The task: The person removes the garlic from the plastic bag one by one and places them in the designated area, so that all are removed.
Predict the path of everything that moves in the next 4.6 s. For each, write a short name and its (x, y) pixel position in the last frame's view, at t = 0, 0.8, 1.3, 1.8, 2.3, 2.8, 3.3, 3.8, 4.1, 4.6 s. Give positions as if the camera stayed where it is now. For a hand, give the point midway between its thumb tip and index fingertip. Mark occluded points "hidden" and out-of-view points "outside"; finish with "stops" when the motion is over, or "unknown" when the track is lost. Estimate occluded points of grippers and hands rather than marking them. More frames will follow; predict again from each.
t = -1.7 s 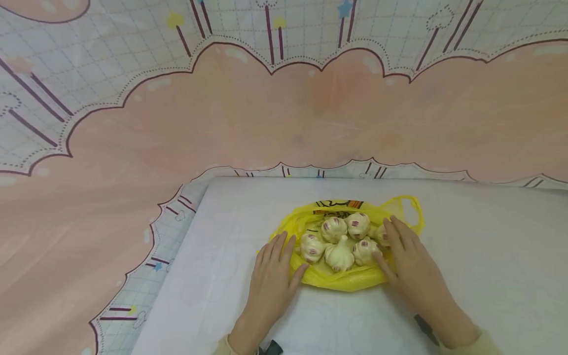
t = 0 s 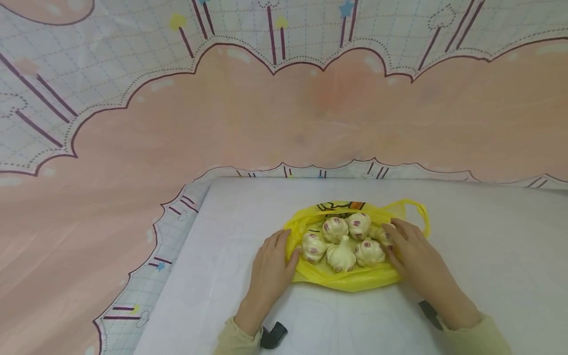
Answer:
white garlic bulb: (385, 236) (385, 236) (385, 236) (386, 234) (387, 233) (391, 232) (398, 225) (408, 216) (415, 212) (430, 209)
right hand: (377, 238) (378, 238) (379, 237) (380, 235) (383, 233) (387, 232) (394, 226) (405, 219) (412, 216) (427, 213)

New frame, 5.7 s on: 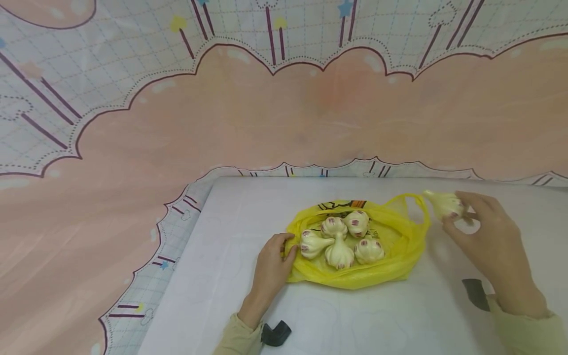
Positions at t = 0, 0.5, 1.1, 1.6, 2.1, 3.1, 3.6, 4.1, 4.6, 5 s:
white garlic bulb: (448, 205) (459, 209) (464, 215) (464, 221) stops
right hand: (445, 208) (456, 210) (461, 217) (459, 221) (459, 221) (465, 215) (460, 208) (438, 209) (416, 215) (399, 219)

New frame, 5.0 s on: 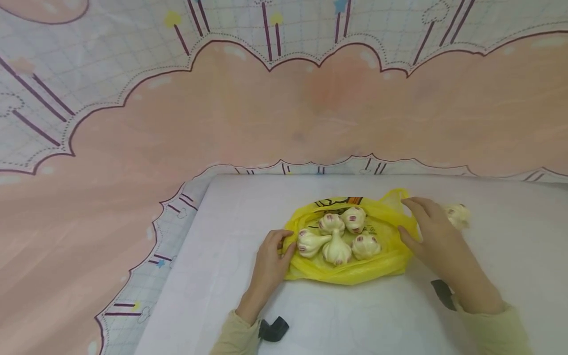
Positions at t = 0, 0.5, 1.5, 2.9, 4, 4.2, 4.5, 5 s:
white garlic bulb: (366, 246) (366, 246) (365, 245) (364, 244) (375, 232) (378, 232) (383, 232) (391, 234)
right hand: (395, 216) (384, 219) (357, 237) (354, 241) (366, 232) (369, 232) (374, 233) (382, 234)

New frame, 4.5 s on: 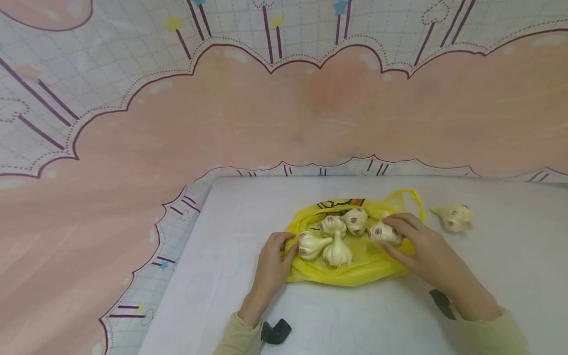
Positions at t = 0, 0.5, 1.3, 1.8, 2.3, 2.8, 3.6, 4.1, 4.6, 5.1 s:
white garlic bulb: (385, 234) (394, 235) (413, 232) (424, 233) (430, 234) (436, 236) (440, 240) (440, 240) (442, 238) (445, 237)
right hand: (376, 234) (384, 236) (403, 232) (415, 233) (422, 234) (424, 235) (429, 240) (429, 238) (431, 235) (433, 233)

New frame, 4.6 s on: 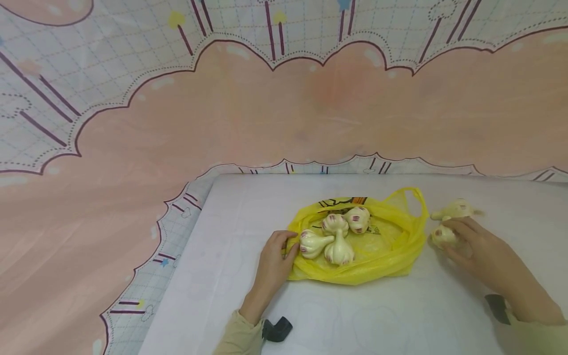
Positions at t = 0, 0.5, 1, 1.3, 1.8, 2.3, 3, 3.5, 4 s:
right hand: (434, 234) (436, 232) (438, 230) (439, 230) (437, 227) (433, 226) (418, 224) (410, 227) (397, 228)

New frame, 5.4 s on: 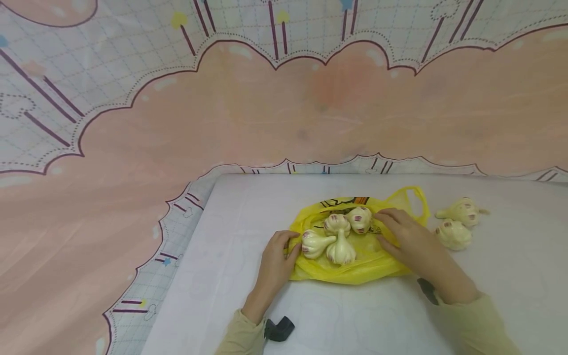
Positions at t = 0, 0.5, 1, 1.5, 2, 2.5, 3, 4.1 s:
white garlic bulb: (359, 219) (359, 219) (359, 221) (358, 220) (358, 220) (358, 220) (359, 219) (374, 218)
right hand: (369, 227) (361, 227) (357, 225) (353, 221) (351, 221) (350, 222) (353, 221) (372, 221)

